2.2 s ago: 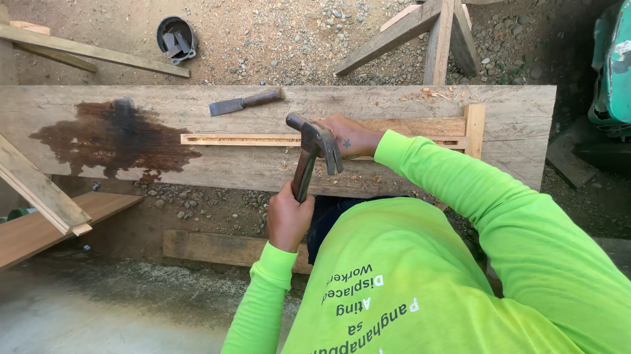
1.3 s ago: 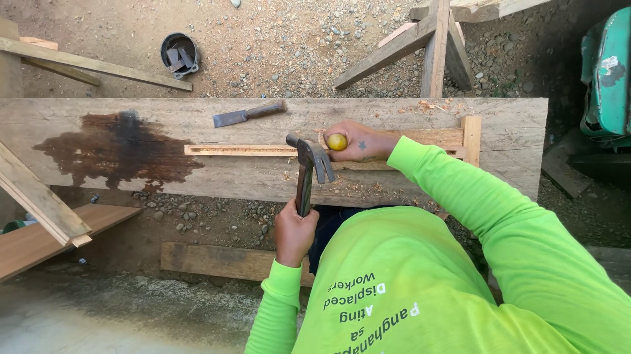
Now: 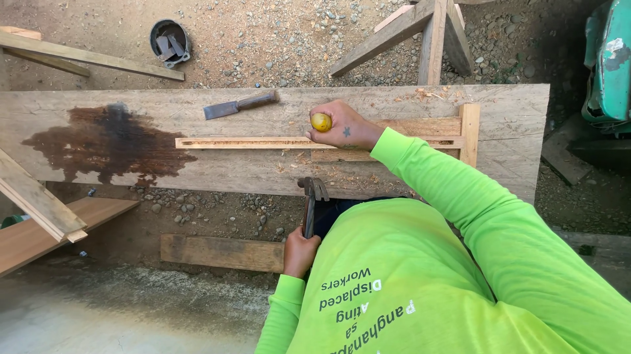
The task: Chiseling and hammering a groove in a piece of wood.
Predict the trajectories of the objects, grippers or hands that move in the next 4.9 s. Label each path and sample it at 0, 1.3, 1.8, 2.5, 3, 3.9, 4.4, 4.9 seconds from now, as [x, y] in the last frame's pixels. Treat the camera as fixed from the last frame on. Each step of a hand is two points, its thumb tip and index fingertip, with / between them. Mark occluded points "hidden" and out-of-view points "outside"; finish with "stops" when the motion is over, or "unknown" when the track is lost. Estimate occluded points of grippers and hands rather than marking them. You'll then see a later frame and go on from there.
claw hammer: [311, 205] [312, 200] [311, 200] [312, 200] [312, 200] [301, 190] [297, 159] [225, 182]
yellow-handled chisel: [321, 124] [319, 127] [318, 138] stops
left hand: [317, 237]/[313, 231] [317, 233]/[313, 228] [316, 232]/[312, 227] [316, 234]/[313, 228] [316, 234]/[313, 229] [309, 224]/[306, 220] [300, 195]/[294, 191] [267, 186]/[259, 184]
right hand: [307, 135]/[323, 132] [306, 139]/[318, 135] [308, 153]/[324, 145] [307, 152]/[322, 145] [306, 151]/[322, 145] [309, 154]/[323, 147] [308, 154]/[314, 147] [307, 151]/[320, 146]

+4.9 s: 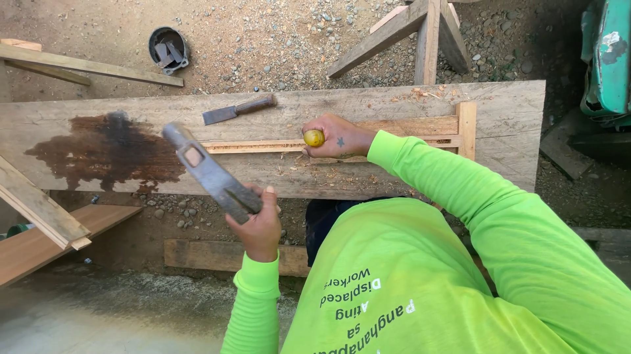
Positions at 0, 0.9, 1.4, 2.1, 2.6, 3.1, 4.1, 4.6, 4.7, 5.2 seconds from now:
claw hammer: [225, 187] [293, 163] [301, 161] [307, 212] [315, 211] stops
yellow-handled chisel: [314, 139] [315, 140] [320, 136] [374, 129] [351, 122] [334, 127] [329, 129] [324, 136] stops
left hand: [267, 189]/[258, 187] [299, 203]/[292, 198] [304, 198]/[298, 190] [314, 244]/[311, 238] [321, 245]/[317, 241] stops
right hand: [305, 154]/[319, 147] [307, 157]/[316, 150] [312, 152]/[312, 146] [355, 147]/[371, 141] [329, 136]/[346, 135] [316, 140]/[330, 138] [313, 141]/[328, 140] [309, 149]/[328, 145] stops

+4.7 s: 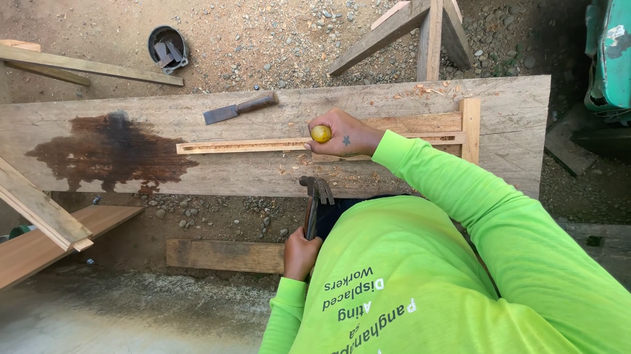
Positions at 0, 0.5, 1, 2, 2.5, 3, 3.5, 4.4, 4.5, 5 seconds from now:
claw hammer: [314, 205] [317, 207] [310, 199] [232, 152] [299, 150] [296, 152] [295, 156] [305, 206] [304, 204] [287, 228]
yellow-handled chisel: [321, 135] [321, 134] [321, 135] [321, 129] [321, 130] [322, 131] [320, 133] [374, 120] [334, 123] [300, 132]
left hand: [318, 238]/[315, 231] [322, 241]/[317, 236] [317, 233]/[313, 227] [269, 181]/[267, 178] [299, 193]/[292, 187] [296, 191]/[288, 189] [299, 195]/[293, 189] [316, 239]/[315, 237] [316, 236]/[314, 235] [308, 255]/[304, 255]
right hand: [307, 148]/[326, 144] [306, 147]/[326, 143] [306, 147]/[325, 142] [306, 142]/[321, 139] [312, 149]/[310, 142] [309, 147]/[314, 144] [312, 149]/[315, 145] [355, 137]/[369, 135] [320, 139]/[339, 134] [297, 150]/[308, 144]

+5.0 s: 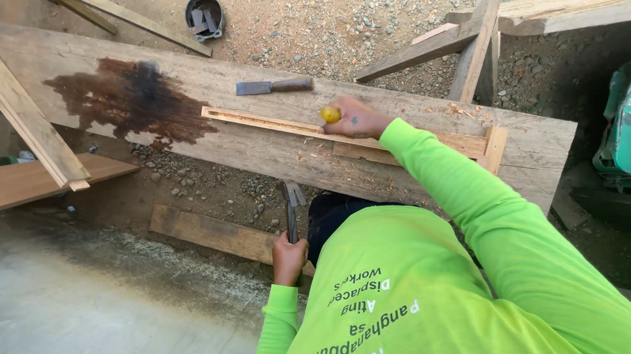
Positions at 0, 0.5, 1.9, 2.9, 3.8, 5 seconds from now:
claw hammer: [291, 209] [312, 204] [312, 203] [252, 142] [326, 138] [333, 198]
yellow-handled chisel: [331, 116] [361, 109] [342, 109] [341, 120] [352, 124] [385, 114]
left hand: [305, 241]/[301, 240] [318, 237]/[316, 231] [317, 236]/[315, 233] [288, 168]/[286, 172] [319, 177]/[312, 170] [334, 229]/[330, 228]
right hand: [323, 133]/[335, 130] [344, 119]/[361, 119] [329, 120]/[340, 118] [328, 132]/[343, 129] [338, 138]/[342, 131] [364, 120]/[377, 122]

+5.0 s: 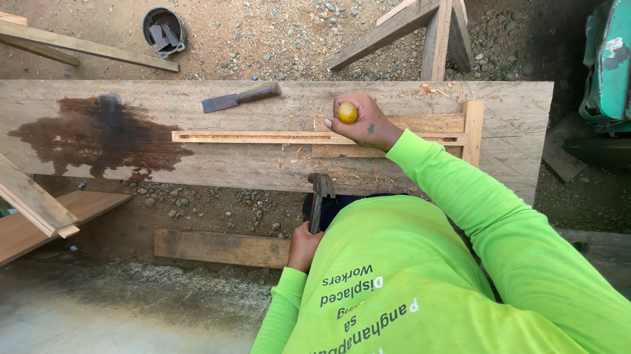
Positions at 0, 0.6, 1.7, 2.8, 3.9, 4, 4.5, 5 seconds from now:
claw hammer: [317, 201] [315, 201] [268, 151] [291, 144] [261, 173] [266, 188] [297, 204] [303, 198]
yellow-handled chisel: [347, 114] [336, 118] [328, 125] [325, 126] [311, 122] [349, 108] [340, 118] [356, 112]
left hand: [324, 232]/[320, 231] [321, 233]/[317, 229] [290, 177]/[286, 174] [299, 187]/[292, 181] [283, 206]/[278, 208] [284, 219]/[279, 222] [307, 237]/[304, 230] [312, 229]/[309, 225]
right hand: [327, 123]/[342, 123] [317, 128]/[332, 127] [311, 136]/[324, 132] [313, 143]/[308, 134] [307, 140]/[316, 132] [335, 128]/[348, 121] [322, 135]/[338, 128] [335, 119]/[350, 121]

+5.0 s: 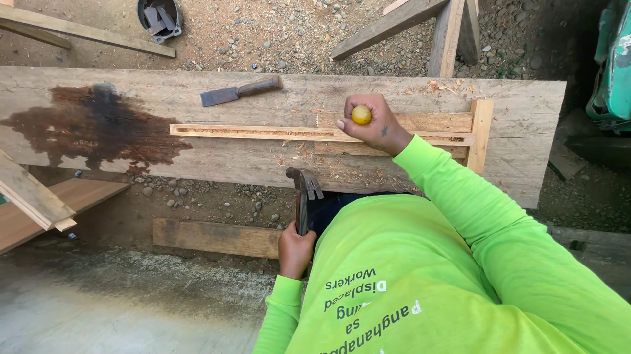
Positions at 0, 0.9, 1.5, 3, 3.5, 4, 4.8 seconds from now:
claw hammer: [303, 199] [307, 200] [309, 201] [300, 209] [298, 208] [299, 208] [280, 182]
yellow-handled chisel: [361, 116] [332, 123] [324, 123] [310, 154] [310, 153] [311, 151] [307, 135]
left hand: [312, 231]/[309, 226] [314, 235]/[311, 228] [316, 235]/[311, 229] [306, 231]/[300, 226] [305, 230]/[300, 225] [305, 230]/[298, 226] [292, 216]/[288, 217]
right hand: [339, 123]/[355, 125] [319, 134]/[332, 132] [310, 136]/[324, 132] [278, 176]/[287, 159] [279, 174]/[288, 159] [279, 171]/[289, 157] [293, 142]/[303, 135]

